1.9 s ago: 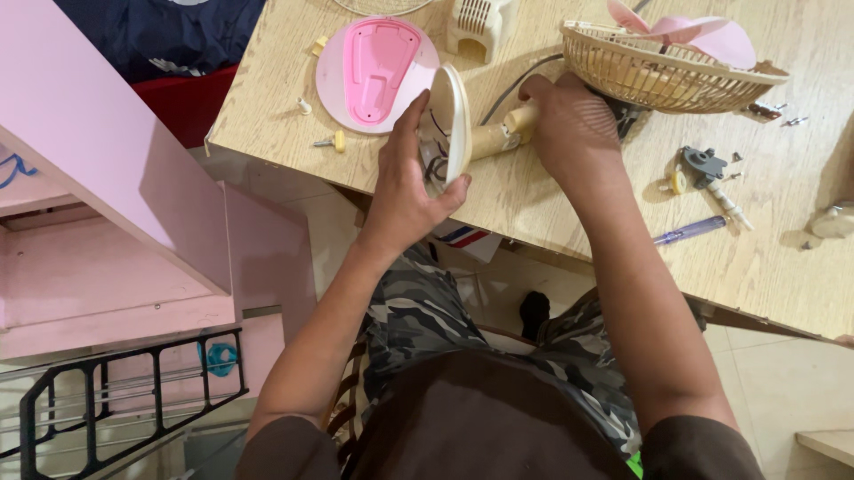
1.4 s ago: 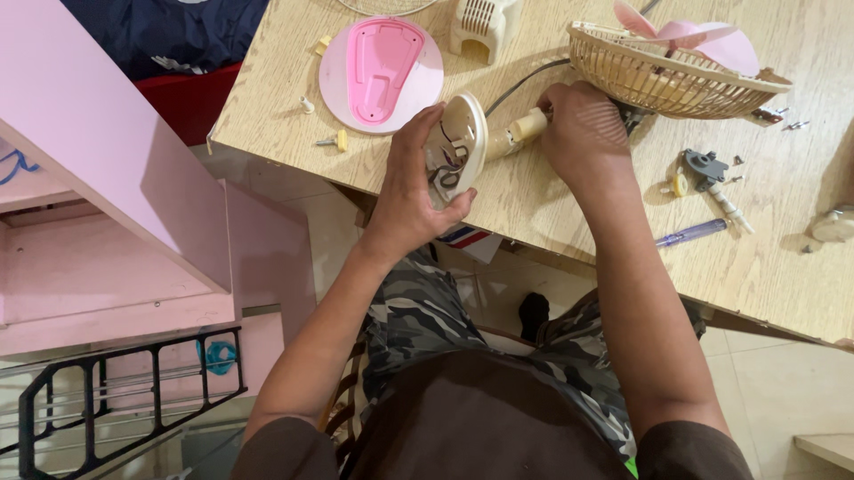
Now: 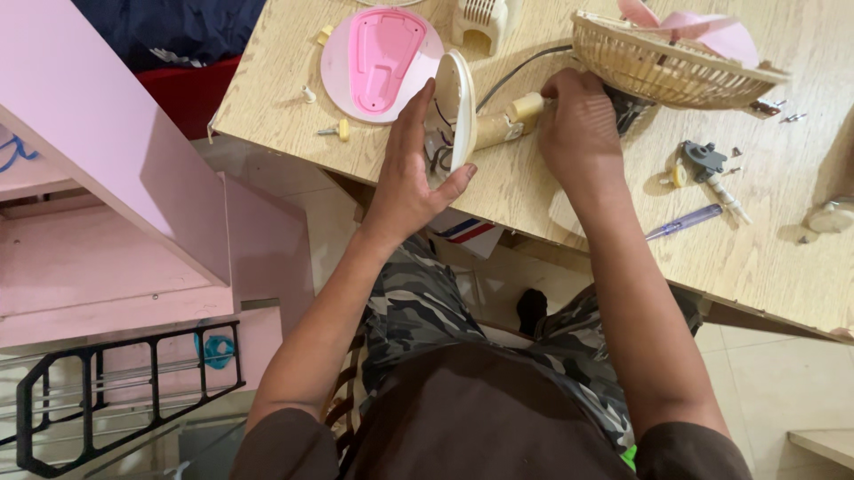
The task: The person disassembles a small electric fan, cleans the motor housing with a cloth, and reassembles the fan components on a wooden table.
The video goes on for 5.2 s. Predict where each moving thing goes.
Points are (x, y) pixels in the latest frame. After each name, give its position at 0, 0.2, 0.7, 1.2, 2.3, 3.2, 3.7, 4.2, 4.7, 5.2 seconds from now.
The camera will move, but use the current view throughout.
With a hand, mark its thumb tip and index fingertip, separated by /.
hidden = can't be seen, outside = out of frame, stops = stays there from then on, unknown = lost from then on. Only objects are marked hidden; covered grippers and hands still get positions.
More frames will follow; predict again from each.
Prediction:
cream fan base with neck: (464, 117) (464, 117) (456, 105) (465, 99) (480, 84) stops
fan head with rear grille and pink blades: (674, 63) (669, 61) (669, 61) (669, 61) (669, 61) (653, 55) (663, 19) (650, 70) (634, 106) (604, 71)
left hand: (474, 168)/(426, 83) (474, 167)/(425, 83) (474, 149)/(415, 72) (488, 146)/(423, 71) (543, 188)/(560, 157) (605, 127)/(590, 100) (574, 101)/(577, 84) (566, 114)/(566, 93) (549, 157)/(538, 98) (531, 106)/(520, 16)
right hand: (552, 104)/(551, 91) (557, 101)/(549, 84) (572, 127)/(568, 109) (559, 126)/(551, 111) (561, 177)/(563, 159) (693, 92)/(750, 41) (686, 57)/outside (637, 163)/(667, 165) (576, 196)/(603, 196) (551, 205)/(548, 181)

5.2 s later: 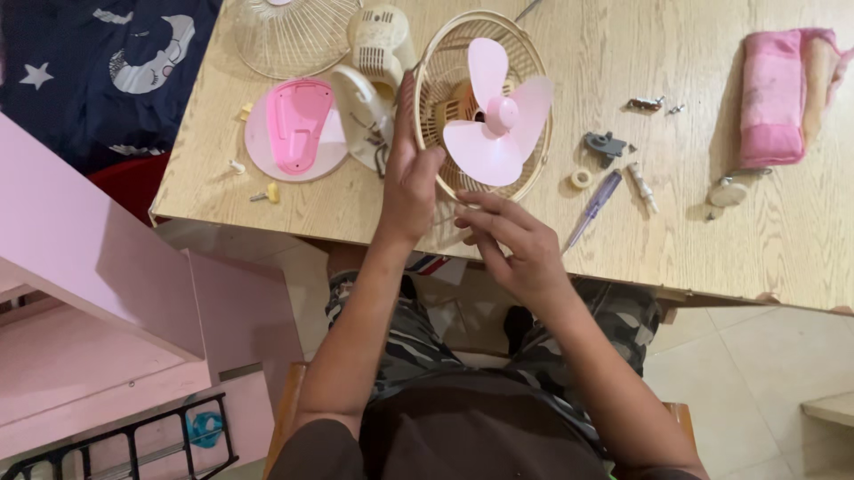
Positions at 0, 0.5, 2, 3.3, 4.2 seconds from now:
fan head with rear grille and pink blades: (484, 109) (483, 110) (475, 135) (463, 138) (470, 131)
folded pink cloth: (782, 97) (782, 97) (469, 118) (509, 84) (533, 160)
left hand: (438, 145)/(414, 72) (430, 104)/(411, 52) (490, 212)/(433, 129) (490, 210)/(440, 125) (496, 206)/(439, 141)
right hand: (475, 229)/(464, 209) (655, 158)/(641, 143) (502, 208)/(475, 130) (527, 154)/(526, 93) (510, 188)/(520, 166)

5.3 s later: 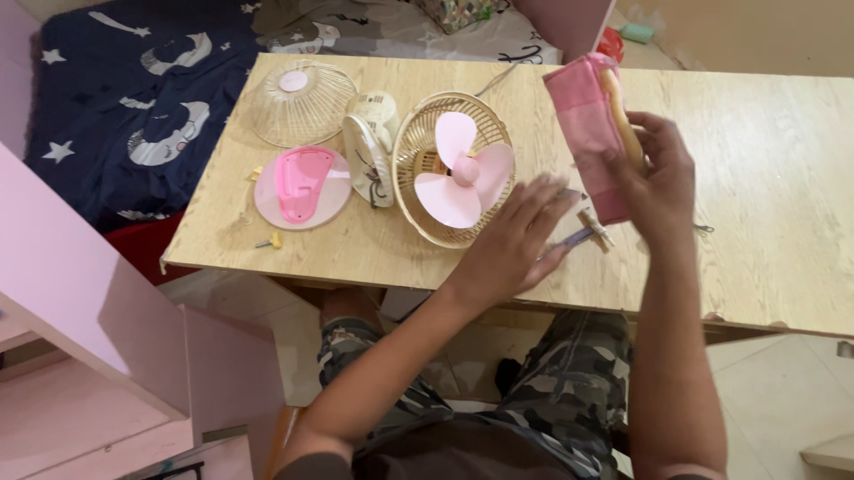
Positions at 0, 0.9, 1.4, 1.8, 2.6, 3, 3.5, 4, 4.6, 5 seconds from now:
folded pink cloth: (596, 136) (686, 139) (681, 166) stops
left hand: (568, 248)/(568, 192) (671, 163)/(681, 114) (671, 187)/(666, 145) (725, 240)/(732, 194) (814, 382)/(845, 330) (802, 395)/(826, 322) (851, 358)/outside outside (773, 359)/(810, 306) (558, 322)/(573, 291)
right hand: (604, 148)/(623, 115) (701, 137)/(709, 121) (707, 175)/(713, 153) (799, 259)/(801, 237) outside outside outside outside (798, 421)/(838, 383) (670, 373)/(664, 337)

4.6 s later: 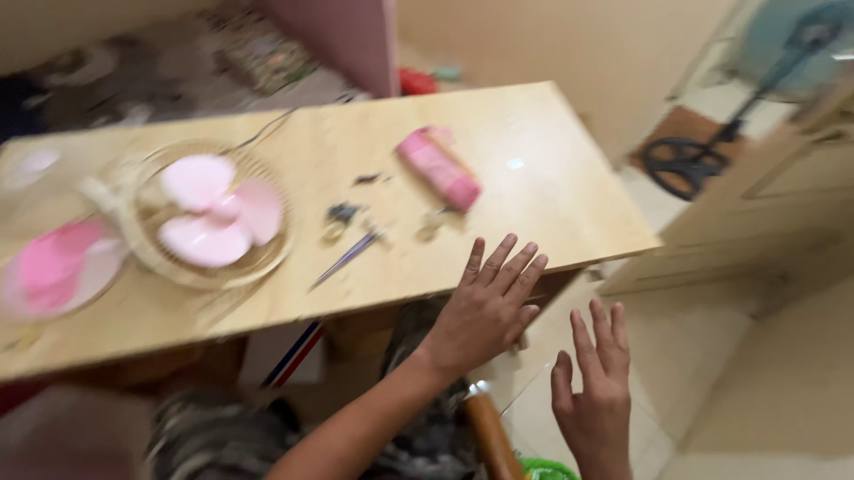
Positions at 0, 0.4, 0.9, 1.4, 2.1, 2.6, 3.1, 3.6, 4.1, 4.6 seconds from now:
fan head with rear grille and pink blades: (213, 213) (213, 213) (213, 213) (214, 215) (215, 220) (193, 212) (200, 209) (215, 210) (216, 213) (217, 228)
folded pink cloth: (439, 168) (439, 168) (439, 168) (439, 168) (439, 168) (439, 168) (436, 164) (449, 158) (368, 161) (376, 145)
left hand: (535, 310)/(540, 258) (352, 329)/(355, 297) (221, 296)/(187, 263) (236, 273)/(186, 218) (233, 282)/(203, 251) (199, 258)/(179, 232) (214, 268)/(203, 247) (228, 267)/(211, 243) (231, 266)/(213, 247) (250, 311)/(248, 303)
right hand: (564, 357)/(573, 315) (447, 346)/(428, 315) (320, 299)/(294, 272) (267, 263)/(253, 231) (277, 226)/(254, 199) (334, 200)/(319, 186) (419, 176)/(410, 162) (454, 180)/(462, 147) (389, 201)/(381, 140) (383, 178)/(397, 128)

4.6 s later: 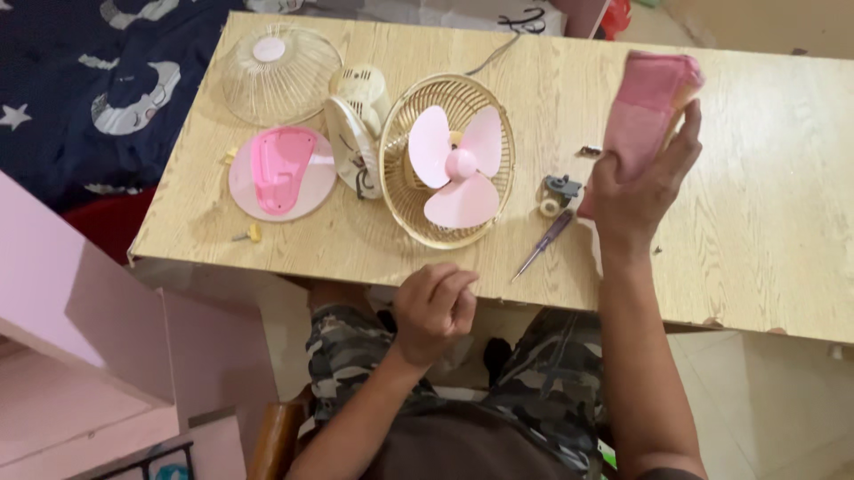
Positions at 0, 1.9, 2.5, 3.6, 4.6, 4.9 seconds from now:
folded pink cloth: (643, 123) (626, 201) (694, 197) (762, 208) stops
left hand: (461, 281)/(465, 275) (385, 341)/(397, 339) (407, 337)/(419, 339) (602, 294)/(603, 268) (626, 249)/(625, 230) (616, 266)/(616, 237)
right hand: (620, 159)/(694, 112) (641, 206)/(663, 183) (700, 207)/(704, 200) (664, 256)/(667, 236) (705, 196)/(704, 184) (696, 168)/(692, 161)

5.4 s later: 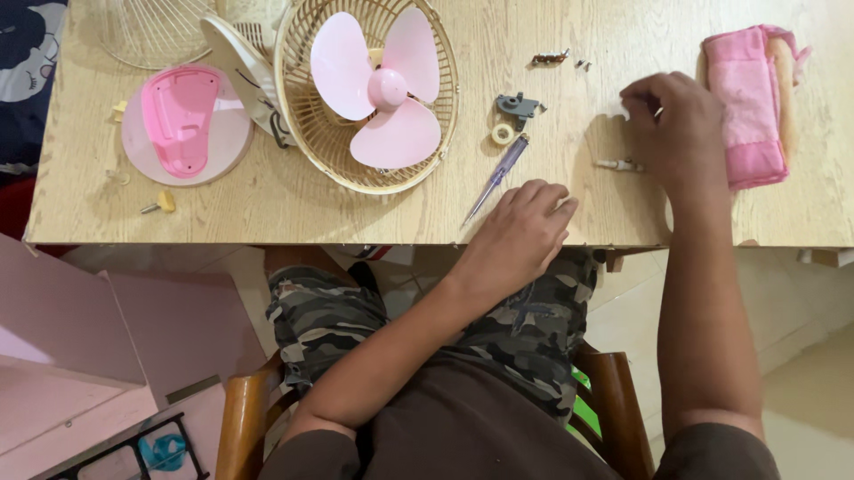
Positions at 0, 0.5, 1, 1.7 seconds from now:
gray gearbox cover: (516, 107) (516, 107) (516, 107) (499, 108)
small dark screw: (623, 101) (567, 100) hidden hidden
left hand: (561, 235)/(569, 202) (519, 175)/(530, 143) (470, 214)/(486, 193) (453, 240)/(464, 227)
right hand: (632, 103)/(632, 100) (573, 108)/(573, 92) (525, 91)/(521, 78) (509, 125)/(512, 89)

